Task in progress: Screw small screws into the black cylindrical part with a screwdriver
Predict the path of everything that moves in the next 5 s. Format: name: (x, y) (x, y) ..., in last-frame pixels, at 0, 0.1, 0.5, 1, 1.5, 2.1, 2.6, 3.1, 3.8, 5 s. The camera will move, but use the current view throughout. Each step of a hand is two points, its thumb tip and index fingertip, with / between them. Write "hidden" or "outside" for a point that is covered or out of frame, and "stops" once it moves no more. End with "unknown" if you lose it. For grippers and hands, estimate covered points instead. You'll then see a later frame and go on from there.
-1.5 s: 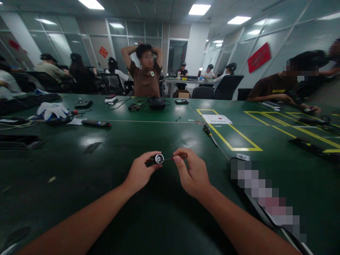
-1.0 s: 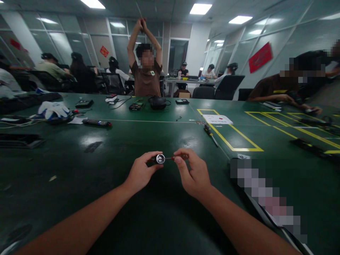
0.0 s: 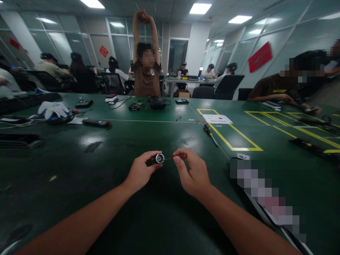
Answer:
right hand: (177, 157)/(174, 157) (178, 157)/(174, 156) (177, 156)/(174, 155) (177, 156)/(174, 154) (169, 164)/(167, 163) (181, 147)/(177, 149) (179, 152)/(175, 151) (178, 153)/(174, 152) (172, 160)/(169, 163) (185, 145)/(180, 148)

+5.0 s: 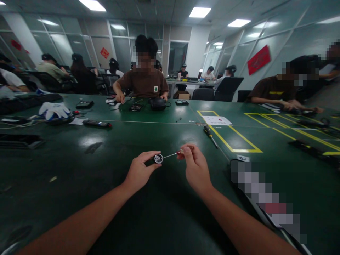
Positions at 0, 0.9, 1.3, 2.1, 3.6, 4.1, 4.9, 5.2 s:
small screwdriver with red-orange handle: (177, 154) (172, 157) (173, 156) (176, 154) (177, 154) (172, 157) (178, 154) (178, 152)
right hand: (186, 147)/(181, 149) (174, 158)/(171, 157) (177, 153)/(175, 153) (182, 149)/(178, 151) (184, 146)/(179, 150) (174, 157)/(170, 158) (185, 145)/(180, 151) (186, 145)/(181, 148)

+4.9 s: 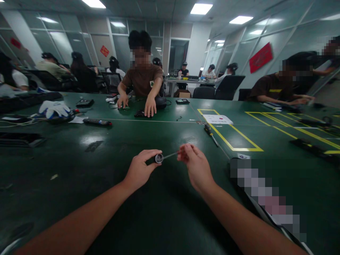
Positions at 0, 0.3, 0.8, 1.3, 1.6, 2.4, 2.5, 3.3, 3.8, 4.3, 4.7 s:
right hand: (185, 143)/(180, 149) (186, 143)/(182, 147) (176, 153)/(172, 152) (179, 151)/(177, 150) (179, 149)/(175, 149) (185, 143)/(181, 146) (184, 144)/(180, 147) (176, 150)/(173, 154) (180, 144)/(177, 149) stops

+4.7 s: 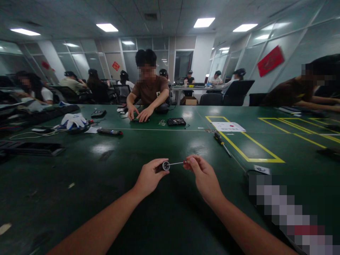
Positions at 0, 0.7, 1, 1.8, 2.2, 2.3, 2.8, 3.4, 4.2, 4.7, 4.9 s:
right hand: (190, 158)/(186, 159) (188, 160)/(185, 160) (187, 162)/(183, 164) (195, 155)/(192, 158) (189, 160)/(186, 160) (186, 162)/(184, 162) (188, 160)/(185, 161) (194, 157)/(189, 159) (185, 164)/(184, 164) (194, 154)/(189, 160) (194, 155)/(190, 158)

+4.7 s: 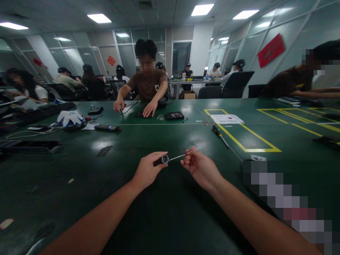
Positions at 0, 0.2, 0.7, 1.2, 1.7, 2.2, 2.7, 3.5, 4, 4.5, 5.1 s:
right hand: (191, 145)/(187, 152) (192, 146)/(188, 150) (182, 153)/(181, 152) (185, 153)/(184, 153) (191, 145)/(187, 152) (190, 147)/(186, 150) (184, 153)/(181, 154) (192, 146)/(189, 150) (188, 149)/(185, 150) (186, 150)/(183, 151) (182, 155)/(180, 156)

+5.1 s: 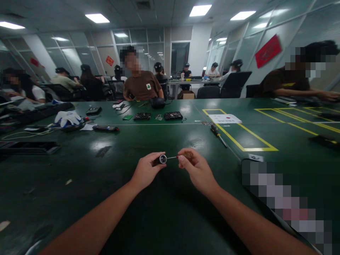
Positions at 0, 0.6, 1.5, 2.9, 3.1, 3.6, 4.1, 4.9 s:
right hand: (180, 154)/(178, 155) (183, 151)/(180, 152) (185, 149)/(183, 151) (189, 146)/(186, 149) (186, 148)/(183, 151) (182, 153)/(178, 155) (185, 149)/(181, 151) (186, 147)/(184, 150)

